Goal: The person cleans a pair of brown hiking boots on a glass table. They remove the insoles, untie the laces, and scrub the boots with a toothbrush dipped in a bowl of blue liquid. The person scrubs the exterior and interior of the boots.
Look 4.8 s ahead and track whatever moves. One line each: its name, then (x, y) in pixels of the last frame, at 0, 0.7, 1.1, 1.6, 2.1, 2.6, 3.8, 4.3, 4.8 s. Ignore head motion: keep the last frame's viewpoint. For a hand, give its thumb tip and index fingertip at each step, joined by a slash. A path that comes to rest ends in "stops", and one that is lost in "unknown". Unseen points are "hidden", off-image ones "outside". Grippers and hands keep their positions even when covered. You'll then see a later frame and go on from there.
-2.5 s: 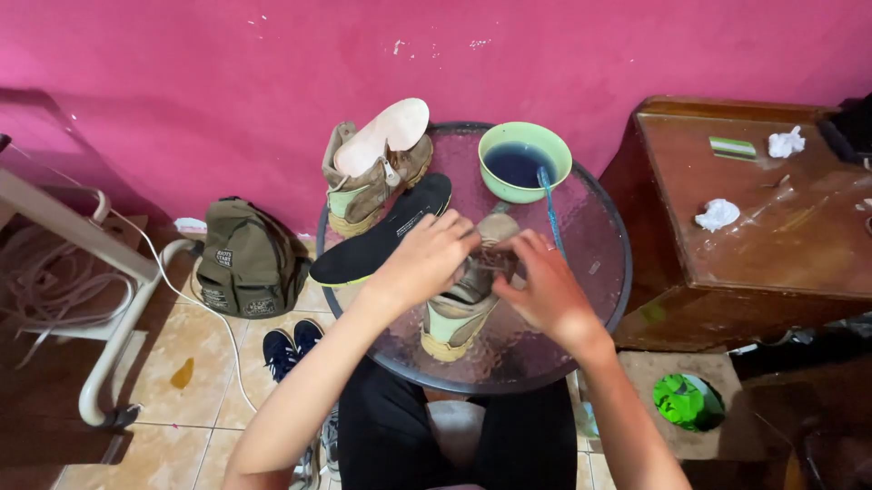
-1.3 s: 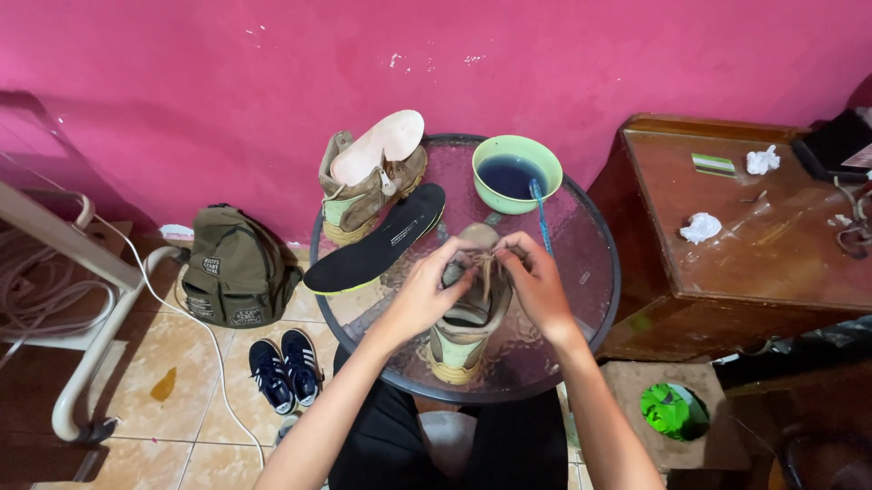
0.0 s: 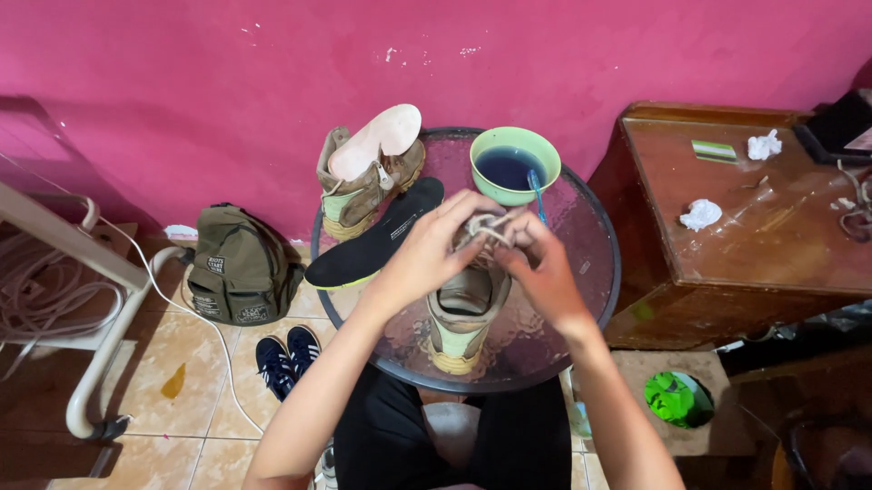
brown hiking boot with green heel: (466, 297) (466, 297) (466, 297) (466, 297) (466, 297) (449, 290) (432, 296) stops
beige shoelace: (486, 229) (493, 237) (493, 245) (481, 202) (497, 228) (466, 261) (446, 273) (450, 282) (456, 283)
left hand: (489, 240)/(502, 210) (491, 256)/(500, 227) (479, 258)/(487, 221) (420, 197)/(433, 184) (459, 242)/(463, 191) (443, 317)/(454, 281) (433, 280)/(432, 272) (432, 279)/(435, 264) (431, 281)/(434, 264)
right hand: (489, 248)/(499, 241) (499, 246)/(497, 224) (503, 256)/(507, 244) (555, 206)/(553, 170) (535, 266)/(542, 215) (490, 291)/(485, 274) (450, 288)/(454, 276) (460, 305)/(462, 292) (501, 272)/(492, 266)

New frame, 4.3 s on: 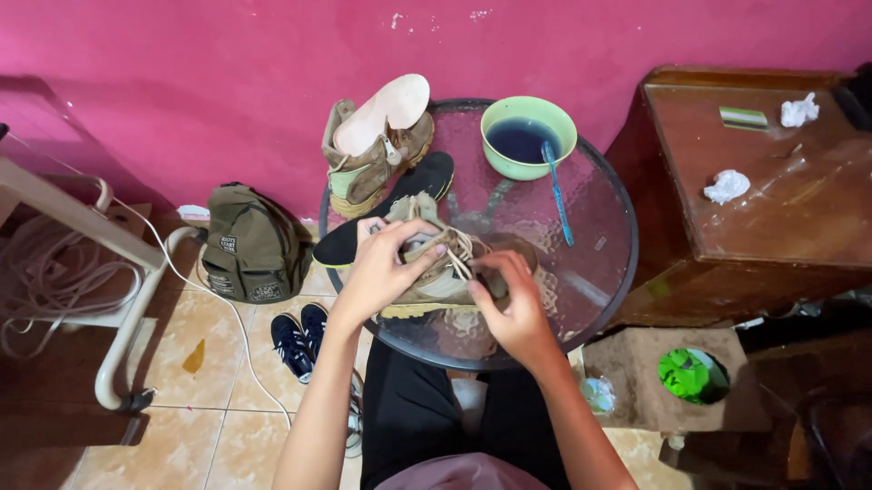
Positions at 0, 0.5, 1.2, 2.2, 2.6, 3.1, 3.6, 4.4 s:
brown hiking boot with green heel: (439, 272) (436, 276) (452, 279) (450, 300) (454, 301) (456, 307) (460, 306) (466, 299)
beige shoelace: (459, 259) (466, 260) (472, 271) (443, 288) (447, 288) (457, 289) (443, 273) (469, 297)
left hand: (441, 256)/(444, 240) (440, 257)/(443, 240) (447, 309)/(442, 304) (425, 300)/(433, 286) (423, 308)/(437, 299) (427, 310)/(439, 301) (433, 311)/(439, 303) (432, 305)/(440, 294)
right hand: (470, 282)/(472, 268) (512, 248)/(503, 241) (534, 270)/(520, 253) (444, 288)/(438, 281) (445, 285)/(437, 276) (452, 277)/(443, 246) (448, 258)/(432, 223) (450, 287)/(453, 279)

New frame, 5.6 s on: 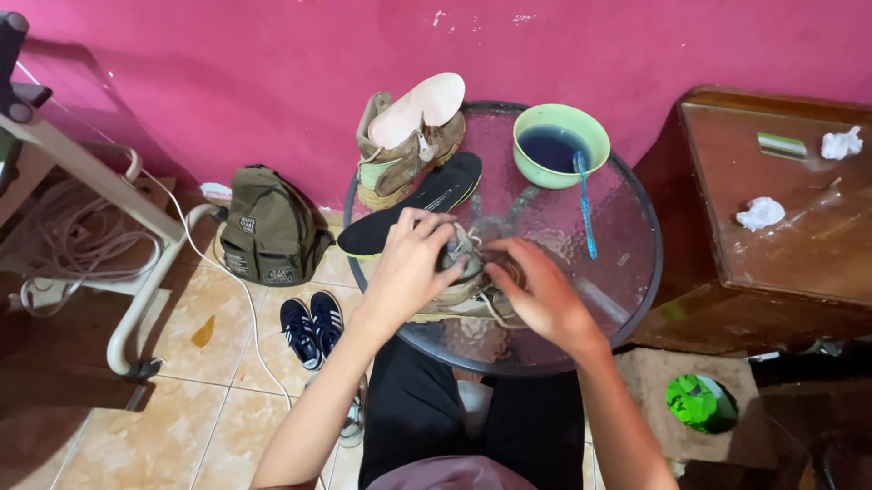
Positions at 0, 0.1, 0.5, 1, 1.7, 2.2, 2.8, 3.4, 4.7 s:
brown hiking boot with green heel: (461, 279) (457, 280) (461, 278) (461, 278) (499, 275) (473, 271) (480, 288) (505, 277) (517, 299)
beige shoelace: (480, 279) (480, 284) (450, 249) (450, 242) (446, 238) (475, 259) (458, 302) (476, 288) (488, 314)
left hand: (463, 262)/(451, 249) (455, 252)/(452, 242) (415, 258)/(409, 275) (341, 239)/(348, 247) (295, 188)/(285, 186) (473, 292)/(467, 273) (423, 357)/(426, 342) (449, 326)/(446, 316) (420, 181)/(376, 118)
right hand: (489, 270)/(483, 249) (487, 262)/(480, 246) (491, 241)/(481, 229) (487, 326)/(499, 306) (572, 264)/(574, 280) (527, 243)/(518, 220) (539, 305)/(564, 265) (572, 299)/(586, 264) (558, 320)/(622, 266)

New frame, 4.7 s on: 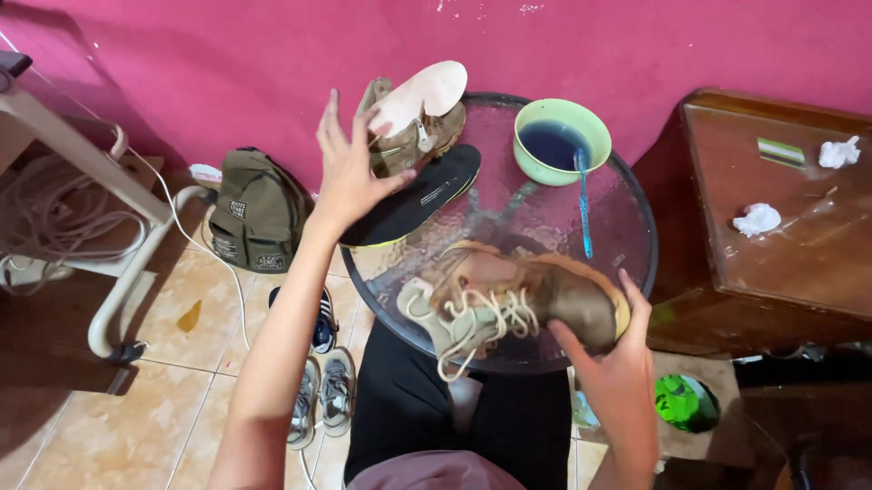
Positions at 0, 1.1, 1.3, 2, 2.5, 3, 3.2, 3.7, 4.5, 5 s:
brown hiking boot with green heel: (515, 302) (418, 152) (404, 148) (413, 124) stops
brown hiking boot with open zipper: (409, 139) (188, 188) (199, 205) (222, 232) (383, 244) (515, 275) (512, 279) (533, 298) stops
white insole: (417, 97) (176, 104) (192, 130) (220, 152) (386, 171) (517, 233) (512, 230) (516, 215) (436, 167) (423, 170)
beige shoelace: hidden hidden hidden hidden hidden (452, 330) (453, 331) (508, 286) (500, 288) (512, 299)
beige shoelace: (484, 316) (404, 136) (405, 126) (435, 106) stops
left hand: (420, 175)/(377, 108) (151, 243)/(88, 252) (159, 262)/(99, 271) (177, 279)/(121, 289) (331, 278)/(295, 275) (452, 304)/(442, 274) (457, 296)/(444, 265) (425, 270)/(413, 261) (407, 233)/(413, 194) (513, 283)/(528, 266)
right hand: (556, 326)/(622, 274) (474, 98)/(493, 113) (450, 83)/(459, 104) (412, 184)/(444, 149) (456, 282)/(489, 229) (521, 291)/(562, 264) (517, 301)/(559, 273) (573, 297)/(570, 275) (595, 326)/(585, 305) (564, 304)/(549, 279)

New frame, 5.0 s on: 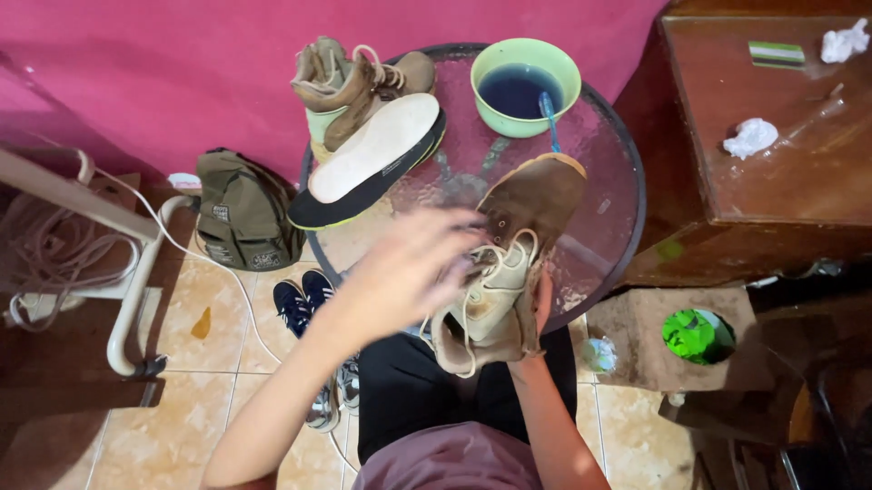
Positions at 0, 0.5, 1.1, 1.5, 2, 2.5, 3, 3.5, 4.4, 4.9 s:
brown hiking boot with open zipper: (511, 265) (505, 271) (508, 245) (528, 256) (518, 263) (527, 262) (522, 276) (481, 276) (481, 268) (489, 273)
beige shoelace: (493, 269) (496, 266) (291, 133) (186, 80) (365, 179) stops
left hand: (468, 266)/(482, 245) (490, 275)/(484, 256) (232, 44)/(204, 30) (32, 15)/outside (466, 246)/(469, 237) (481, 344)/(492, 320) (505, 306)/(509, 279) (472, 267)/(486, 242) (445, 176)/(435, 163) (457, 199)/(471, 209)
right hand: (539, 271)/(523, 245) (538, 269)/(541, 245) (541, 264)/(532, 244) (555, 286)/(548, 254) (558, 279)/(543, 246) (538, 291)/(566, 270) (536, 279)/(557, 248) (537, 304)/(556, 245) (549, 313)/(547, 279) (555, 328)/(554, 300)

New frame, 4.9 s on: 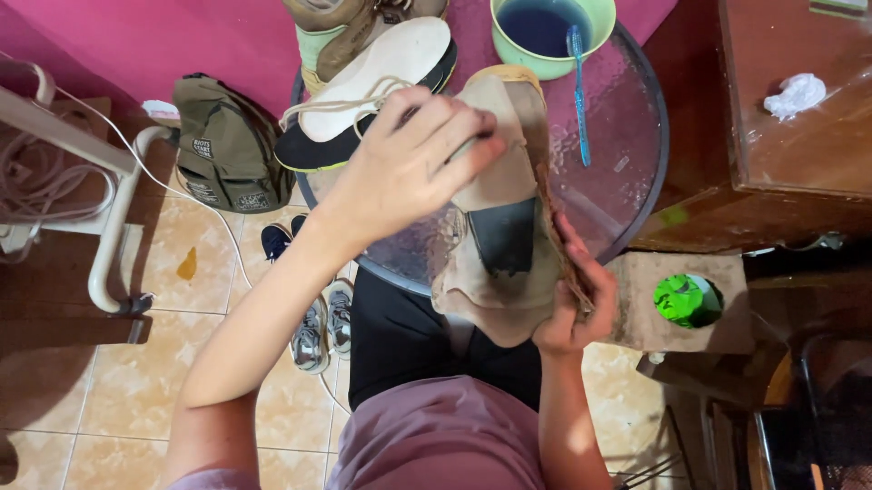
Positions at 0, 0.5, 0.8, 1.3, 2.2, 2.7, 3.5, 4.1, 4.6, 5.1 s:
brown hiking boot with green heel: (347, 27) (347, 27) (347, 27) (347, 27) (347, 27) (347, 27) (347, 27) (351, 4) (391, 84) (380, 119)
brown hiking boot with open zipper: (504, 218) (522, 191) (518, 193) (523, 188) (511, 184) (498, 187) (528, 184) (522, 187) (494, 201) (494, 201)
beige shoelace: outside outside outside outside outside outside outside outside (423, 73) hidden
left hand: (478, 125)/(495, 139) (538, 243)/(542, 238) (520, 247)/(538, 234) (524, 241)/(530, 229) (503, 240)/(531, 223) (491, 239)/(508, 231) (495, 288)/(506, 270) (350, 114)/(334, 55) (318, 142)/(350, 131) (364, 187)/(380, 185)
right hand: (569, 282)/(570, 253) (585, 251)/(592, 217) (573, 249)/(584, 217) (562, 257)/(573, 219) (564, 252)/(574, 216) (552, 251)/(557, 216) (567, 245)/(583, 208) (578, 228)/(588, 192) (552, 185)/(575, 140) (376, 128)/(382, 130)

